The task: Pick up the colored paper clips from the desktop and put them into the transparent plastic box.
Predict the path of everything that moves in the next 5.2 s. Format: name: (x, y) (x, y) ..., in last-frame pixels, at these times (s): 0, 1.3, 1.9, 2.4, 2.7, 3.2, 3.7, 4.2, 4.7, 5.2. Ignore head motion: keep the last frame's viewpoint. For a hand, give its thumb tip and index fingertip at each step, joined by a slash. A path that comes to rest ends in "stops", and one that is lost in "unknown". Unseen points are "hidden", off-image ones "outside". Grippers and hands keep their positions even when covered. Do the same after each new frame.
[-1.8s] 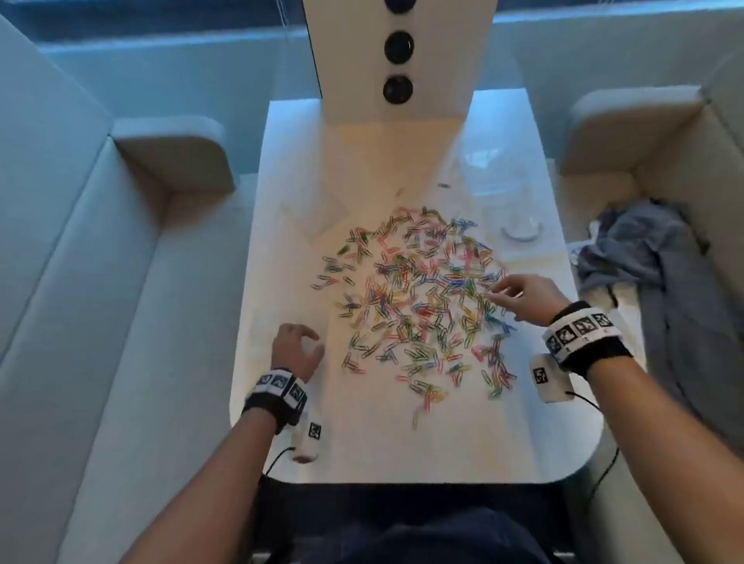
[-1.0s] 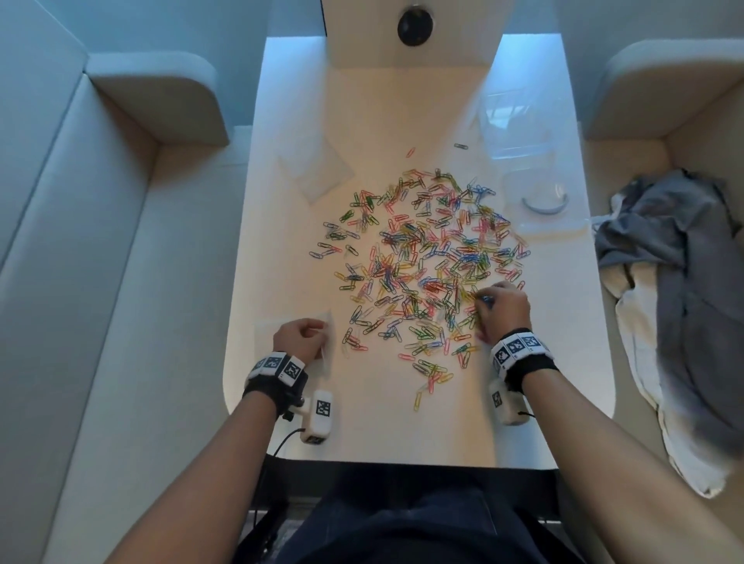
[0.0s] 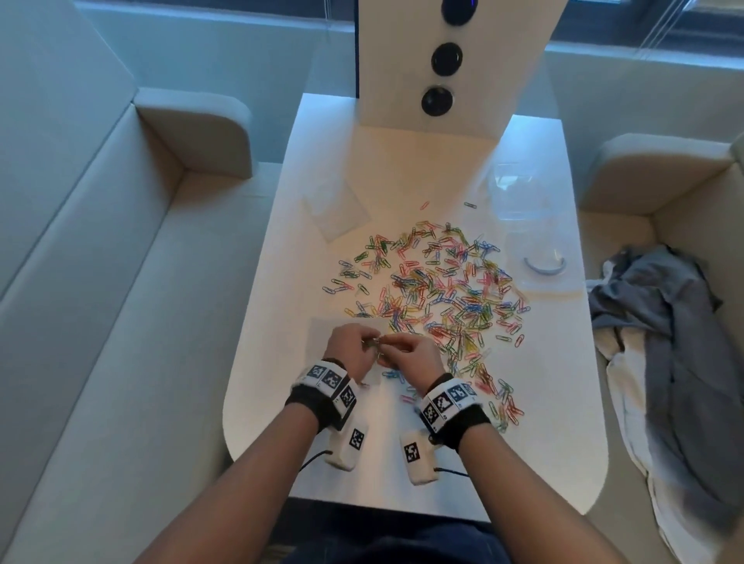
small clear plastic bag: (334, 337) (275, 319) (286, 341) (291, 341) (296, 342) (278, 350) (289, 362) (310, 357) (314, 348) (318, 345)
left hand: (374, 344)/(379, 334) (268, 319)/(276, 308) (308, 341)/(315, 332) (330, 335)/(334, 324) (335, 336)/(338, 328) (284, 346)/(292, 336) (302, 363)/(310, 353) (329, 354)/(335, 343) (348, 343)/(355, 334) (348, 337)/(355, 329)
right hand: (384, 349)/(380, 343) (343, 312)/(330, 296) (380, 296)/(377, 293) (342, 340)/(335, 332) (343, 338)/(335, 344) (334, 373)/(342, 327) (376, 350)/(367, 349) (381, 327)/(375, 322) (360, 361)/(351, 342) (363, 344)/(351, 346)

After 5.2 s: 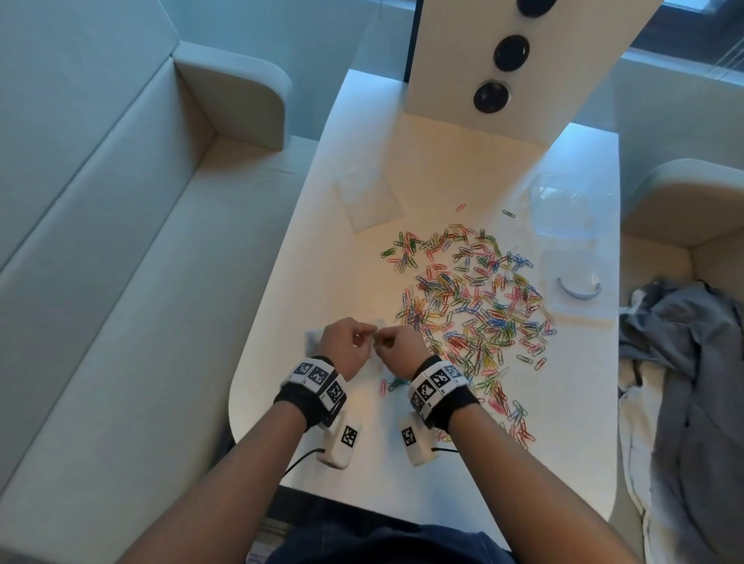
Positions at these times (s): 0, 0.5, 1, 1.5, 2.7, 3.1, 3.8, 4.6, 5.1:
small clear plastic bag: (335, 341) (335, 343) (329, 363) (340, 366) (320, 360) (324, 375) (355, 377) (364, 374) (342, 361)
left hand: (367, 337)/(374, 329) (336, 341)/(344, 333) (341, 363)/(352, 354) (368, 364)/(376, 356) (321, 359)/(330, 348) (335, 368)/(347, 360) (372, 369)/(382, 363) (383, 356)/(388, 349) (333, 336)/(339, 325)
right hand: (380, 346)/(368, 345) (374, 392)/(370, 354) (417, 369)/(411, 367) (413, 352)/(410, 345) (393, 433)/(378, 382) (426, 430)/(407, 403) (443, 359)/(441, 352) (401, 369)/(386, 364) (381, 331)/(395, 297)

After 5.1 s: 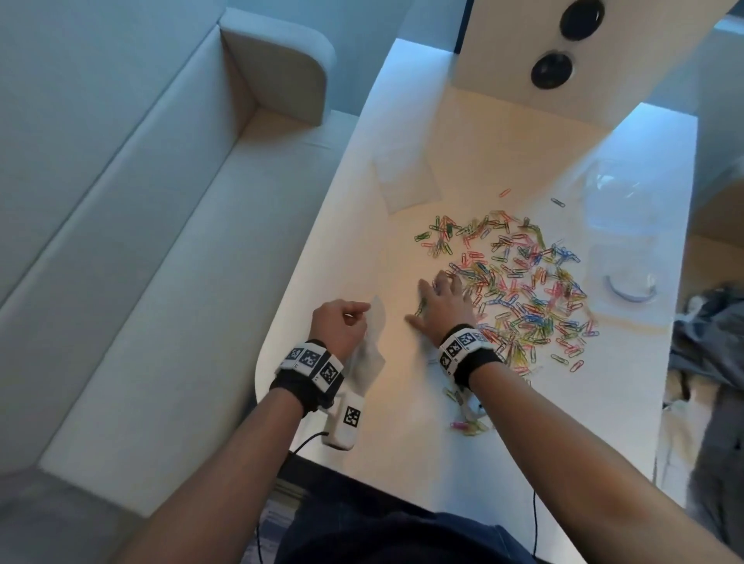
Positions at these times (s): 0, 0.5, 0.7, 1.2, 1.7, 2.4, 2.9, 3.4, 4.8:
small clear plastic bag: (367, 343) (383, 340) (391, 342) (408, 360) (414, 380) (398, 372) (400, 375) (419, 377) (387, 351)
left hand: (360, 317)/(367, 307) (382, 326)/(389, 318) (391, 329)/(399, 322) (423, 348)/(426, 340) (424, 358)/(430, 351) (395, 359)/(405, 350) (397, 361)/(407, 353) (424, 361)/(432, 350) (379, 328)/(386, 314)
right hand: (409, 316)/(426, 282) (454, 312)/(448, 316) (473, 315)/(471, 310) (445, 352)/(439, 342) (452, 366)/(434, 358) (469, 409)/(512, 385) (506, 396)/(514, 394) (450, 365)/(450, 354) (428, 284)/(421, 278)

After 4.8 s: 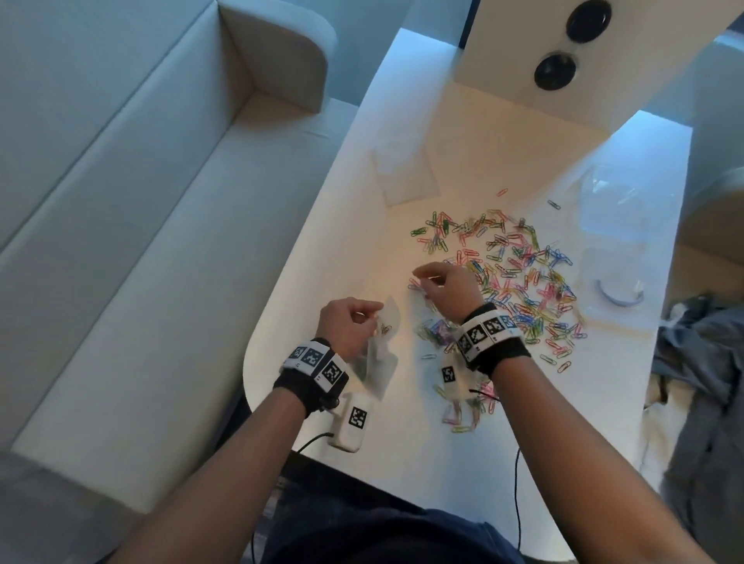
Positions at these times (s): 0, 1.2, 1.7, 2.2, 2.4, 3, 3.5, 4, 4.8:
small clear plastic bag: (379, 345) (403, 361) (413, 383) (397, 366) (395, 367) (396, 370) (414, 377) (413, 386) (383, 366)
left hand: (372, 321)/(379, 308) (401, 347)/(410, 335) (423, 361)/(428, 348) (397, 347)/(401, 340) (394, 350)/(397, 343) (397, 352)/(404, 346) (420, 355)/(427, 348) (425, 364)/(430, 356) (379, 347)/(391, 340)
right hand: (423, 279)/(416, 273) (446, 349)/(446, 334) (430, 371)/(427, 367) (479, 427)/(532, 403) (442, 425)/(493, 388) (476, 382)/(479, 380) (437, 360)/(439, 355) (431, 371)/(425, 367) (437, 409)/(491, 382)

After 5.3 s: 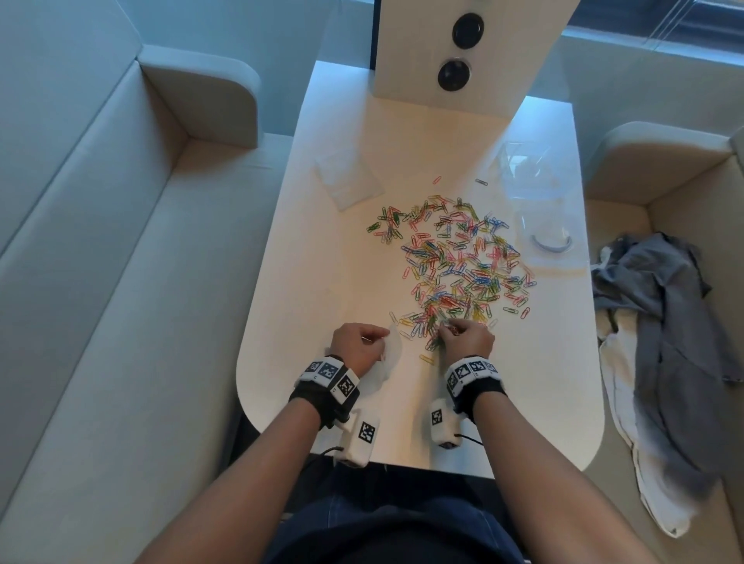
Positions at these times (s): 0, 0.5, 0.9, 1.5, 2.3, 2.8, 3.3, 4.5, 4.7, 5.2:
small clear plastic bag: (385, 352) (405, 344) (418, 339) (408, 339) (348, 319) (381, 326) (404, 337) (403, 328) stops
left hand: (380, 342)/(389, 335) (401, 330)/(411, 321) (419, 320)/(422, 313) (410, 315)/(414, 307) (342, 306)/(347, 293) (373, 323)/(383, 312) (407, 322)/(411, 314) (396, 317)/(405, 308) (393, 320)/(401, 311) (393, 314)/(399, 305)
right hand: (440, 327)/(448, 323) (455, 320)/(449, 313) (426, 326)/(425, 314) (425, 318)/(416, 317) (430, 380)/(409, 332) (451, 320)/(446, 317) (426, 320)/(421, 311) (443, 373)/(490, 352) (431, 342)/(483, 310) (465, 316)/(467, 311)

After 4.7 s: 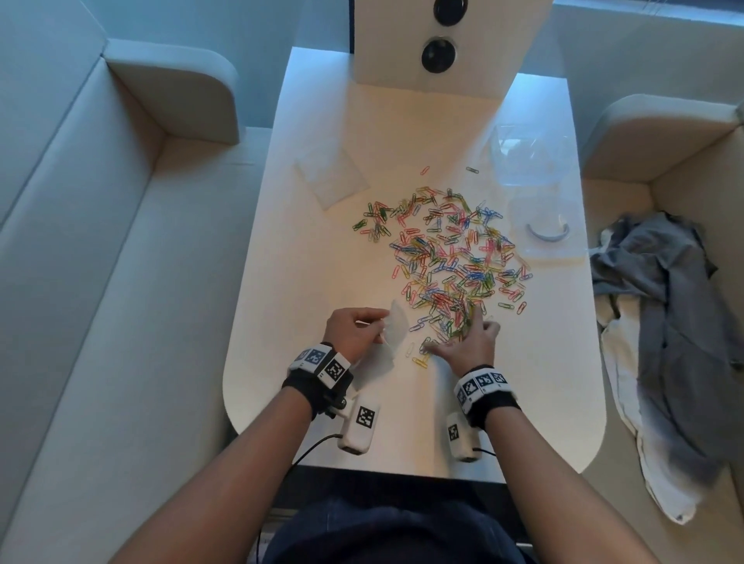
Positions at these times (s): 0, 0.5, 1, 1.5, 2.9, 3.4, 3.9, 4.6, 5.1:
small clear plastic bag: (388, 336) (388, 331) (399, 335) (384, 342) (383, 345) (402, 330) (409, 339) (385, 335) (387, 337)
small bunch of blue paper clips: hidden hidden hidden hidden hidden (443, 294) (417, 324) (389, 330) (391, 335)
left hand: (381, 325)/(388, 316) (381, 319)/(387, 309) (401, 316)/(409, 308) (386, 320)/(391, 314) (378, 338)/(384, 327) (398, 326)/(401, 317) (410, 323)/(415, 315) (372, 322)/(380, 311) (380, 325)/(387, 315)
right hand: (423, 344)/(476, 307) (458, 315)/(460, 309) (416, 321)/(411, 313) (399, 322)/(388, 324) (468, 318)/(450, 316) (447, 302)/(439, 295) (426, 322)/(417, 317) (428, 368)/(407, 346) (475, 329)/(454, 304)

